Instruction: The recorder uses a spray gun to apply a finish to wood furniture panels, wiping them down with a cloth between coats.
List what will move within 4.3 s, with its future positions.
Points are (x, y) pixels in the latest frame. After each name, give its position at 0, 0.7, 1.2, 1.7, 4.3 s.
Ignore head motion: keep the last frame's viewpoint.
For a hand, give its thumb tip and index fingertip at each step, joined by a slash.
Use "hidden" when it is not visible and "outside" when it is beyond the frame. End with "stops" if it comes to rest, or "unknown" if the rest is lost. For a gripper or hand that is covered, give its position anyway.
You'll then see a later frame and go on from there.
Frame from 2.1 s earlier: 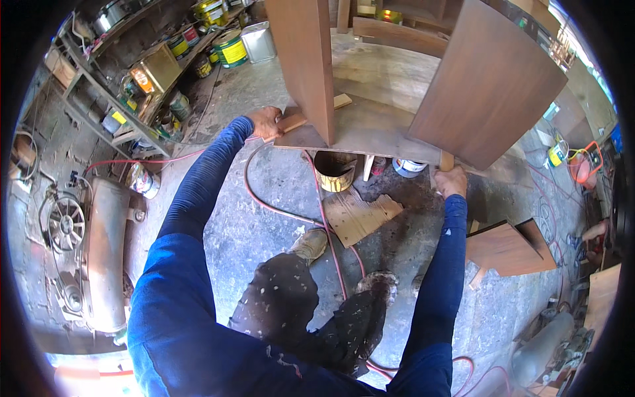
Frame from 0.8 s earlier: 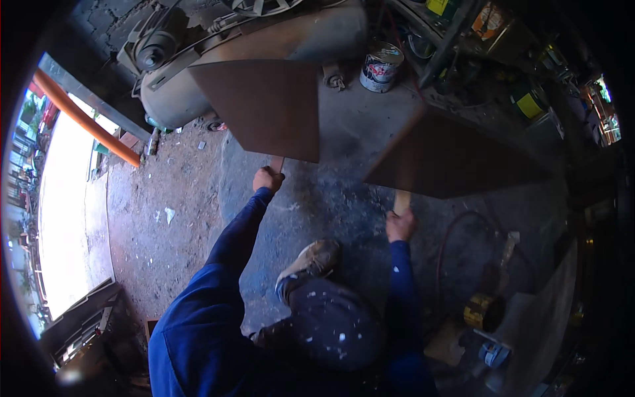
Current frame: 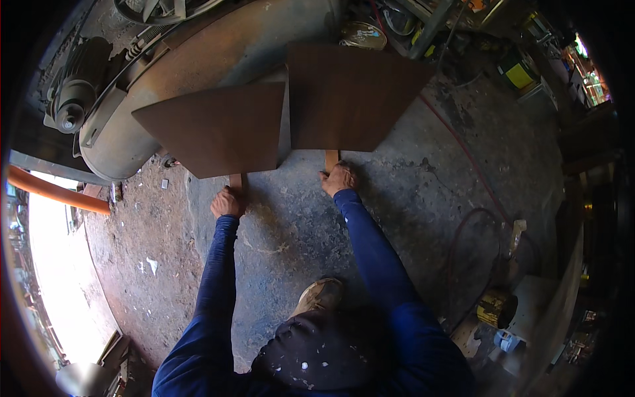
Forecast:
dark brown wood panel on a stick foot: (220, 129) (203, 129) (225, 120) (226, 144) (218, 120)
reddish wood panel on a stick foot: outside outside outside outside (583, 313)
left hand: (236, 194)/(229, 194) (246, 181)/(238, 180) (261, 234)/(256, 232) (271, 150)/(266, 130) (593, 299)/(596, 286)
right hand: (324, 172)/(337, 171) (330, 173)/(340, 168) outside/(437, 394) outside unknown

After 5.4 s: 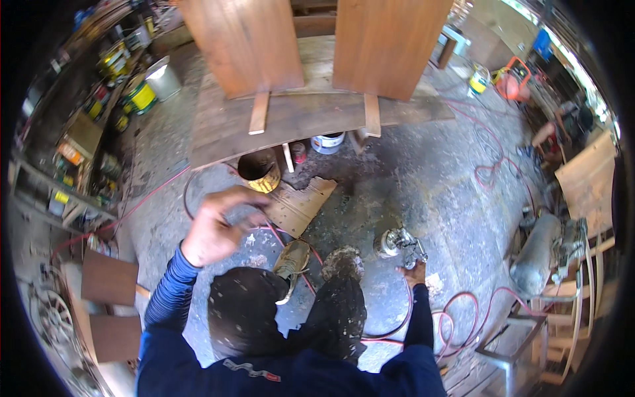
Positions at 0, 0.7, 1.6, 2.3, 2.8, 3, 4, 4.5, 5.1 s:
metal spray gun with cup: (399, 244) (359, 305) (182, 268) (78, 174) (83, 170) (76, 163) (75, 130) (75, 103) (109, 99)
stained grey cloth: (343, 263) (343, 263) (335, 242) (221, 222) (225, 227) (225, 217) (247, 175) (269, 130) (305, 178)
red air hose: (405, 320) (396, 353) (267, 325) (189, 281) (183, 275) (187, 274) (170, 252) (177, 260) (216, 273)
left hand: (258, 222)/(264, 206) (304, 268)/(299, 254) (335, 234)/(337, 234) (229, 192)/(260, 181) (231, 197)/(247, 194) (230, 182)/(258, 170) (238, 151)/(275, 148) (256, 122)/(293, 120) (305, 147)/(337, 156)
right hand: (397, 270)/(416, 254) (377, 266)/(370, 269) (345, 310)/(395, 296) (161, 195)/(181, 172) (167, 192)/(180, 165) (168, 193)/(186, 162) (143, 154)/(164, 118) (138, 134)/(187, 87) (230, 134)/(283, 105)

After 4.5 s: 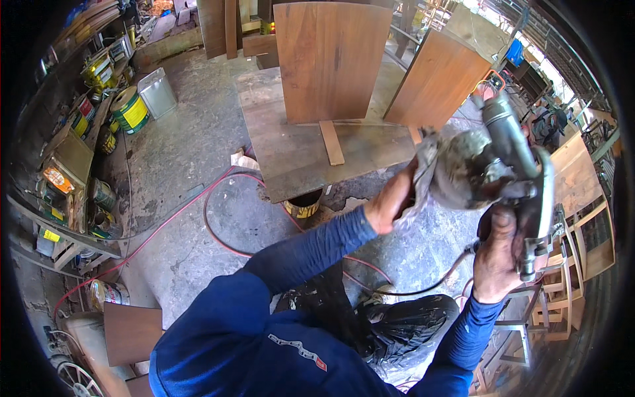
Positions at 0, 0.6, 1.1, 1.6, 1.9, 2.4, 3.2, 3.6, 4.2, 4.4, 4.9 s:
metal spray gun with cup: (494, 169) (485, 182) (449, 203) (511, 157) (443, 222) (459, 198) (393, 234) (465, 182) (438, 200) (471, 155) (381, 228)
stained grey cloth: (422, 177) (424, 209) (415, 241) (449, 174) (410, 260) (413, 234) (403, 312) (421, 295) (372, 310) (326, 274) (367, 281)
red air hose: (412, 292) (430, 288) (425, 282) (446, 255) (371, 256) (401, 292) (333, 280) (326, 274) (396, 320) (390, 310) (390, 295)
left hand: (414, 169)/(437, 171) (426, 186)/(446, 192) (418, 218)/(437, 220) (449, 159)/(465, 161) (415, 235)/(438, 236) (410, 213)/(433, 215) (417, 287)/(423, 280) (444, 262)/(452, 252) (385, 282)/(395, 278) (318, 246)/(333, 248) (361, 241)/(384, 247)
right hand: (493, 205)/(510, 184) (484, 199)/(500, 186) (449, 206)/(460, 196) (516, 179)/(525, 172) (443, 232)/(456, 215) (450, 223)/(478, 205) (386, 253)/(400, 231) (474, 229)/(488, 196) (440, 230)/(481, 206) (487, 192)/(499, 163) (380, 236)/(393, 224)

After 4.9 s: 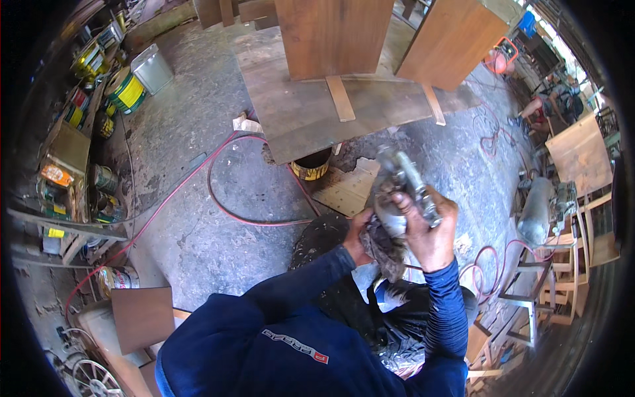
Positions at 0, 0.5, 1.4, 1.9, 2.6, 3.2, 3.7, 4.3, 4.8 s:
metal spray gun with cup: (402, 191) (374, 183) (443, 203) (508, 168) (505, 166) (551, 163) (570, 167) (541, 179) (531, 170)
stained grey cloth: (382, 248) (358, 251) (405, 266) (450, 221) (468, 216) (496, 203) (510, 195) (494, 219) (491, 208)
red air hose: (412, 268) (323, 213) (445, 289) (459, 278) (471, 262) (490, 247) (494, 231) (493, 249) (488, 237)
left hand: (376, 204)/(401, 211) (349, 212)/(371, 208) (404, 217)/(426, 219) (454, 174)/(473, 180) (467, 180)/(482, 187) (499, 164)/(513, 176) (515, 155)/(526, 169) (500, 188)/(511, 199) (494, 180)/(505, 189)
right hand: (401, 199)/(414, 185) (371, 198)/(380, 178) (443, 219)/(459, 197) (509, 176)/(512, 175) (506, 170)/(512, 168) (549, 175)/(557, 172) (576, 178)/(578, 172) (540, 181)/(547, 184) (534, 169)/(533, 173)

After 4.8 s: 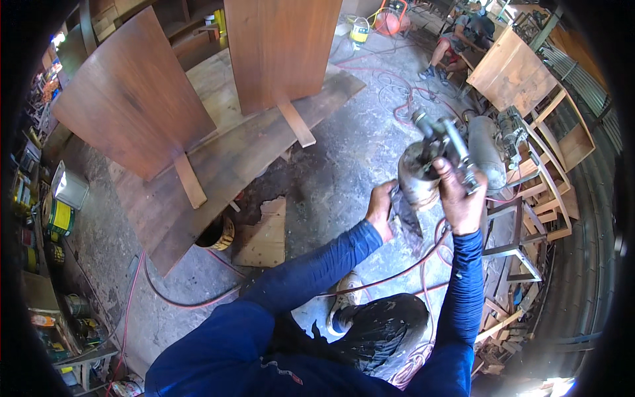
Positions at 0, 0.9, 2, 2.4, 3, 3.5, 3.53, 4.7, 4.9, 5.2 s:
reddish wood panel on a stick foot: (281, 52) (281, 52) (281, 52) (281, 52) (281, 52) (281, 52) (281, 52) (282, 65) (279, 68) (267, 69)
metal spray gun with cup: (435, 159) (420, 202) (459, 170) (376, 218) (411, 162) (363, 175) (372, 147) (405, 196) (414, 197) (395, 220)
stained grey cloth: (405, 216) (402, 259) (397, 226) (381, 270) (371, 225) (353, 244) (350, 230) (242, 151) (204, 154) (192, 153)
red air hose: (392, 278) (412, 307) (371, 304) (352, 323) (331, 309) (320, 326) (315, 322) (360, 286) (364, 287) (361, 306)
left hand: (397, 181)/(416, 184) (396, 221)/(415, 223) (383, 179)/(404, 181) (362, 233)/(379, 235) (353, 184)/(367, 185) (335, 203)/(355, 205) (332, 192)/(351, 195) (290, 140)/(287, 135) (248, 136)/(245, 131) (236, 127)/(234, 130)
right hand: (436, 160)/(441, 160) (421, 204)/(439, 199) (466, 199)/(477, 176) (373, 231)/(395, 207) (411, 199)/(434, 173) (359, 207)/(397, 165) (370, 192)/(408, 146) (409, 183)/(414, 187) (418, 202)/(424, 200) (393, 225)/(405, 220)

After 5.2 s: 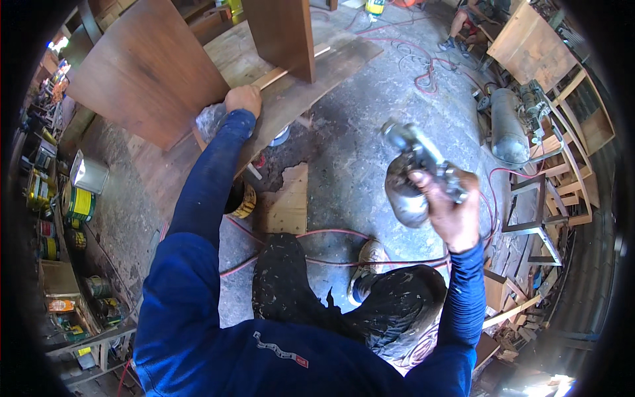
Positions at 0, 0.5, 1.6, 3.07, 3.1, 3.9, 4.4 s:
reddish wood panel on a stick foot: (282, 36) (283, 15) (378, 3) (378, 3) (378, 3) (378, 3) (323, 25)
metal spray gun with cup: (417, 171) (531, 71) (515, 52) (477, 136) (476, 136) (516, 60) (465, 126)
stained grey cloth: (210, 121) (250, 145) (149, 284) (211, 253) (212, 253) (223, 226) (224, 169)
red air hose: (382, 263) (437, 263) (488, 186) (463, 205) (460, 205) (496, 193) (451, 205)
left hand: (254, 93)/(252, 97) (261, 106)/(260, 101) (119, 192)/(115, 183) (205, 173)/(198, 167) (210, 168)/(204, 162) (246, 137)/(232, 136) (247, 112)/(235, 105)
right hand: (415, 174)/(428, 171) (551, 80)/(537, 69) (534, 57)/(519, 47) (480, 136)/(482, 121) (476, 140)/(479, 125) (529, 64)/(511, 61) (468, 132)/(468, 122)

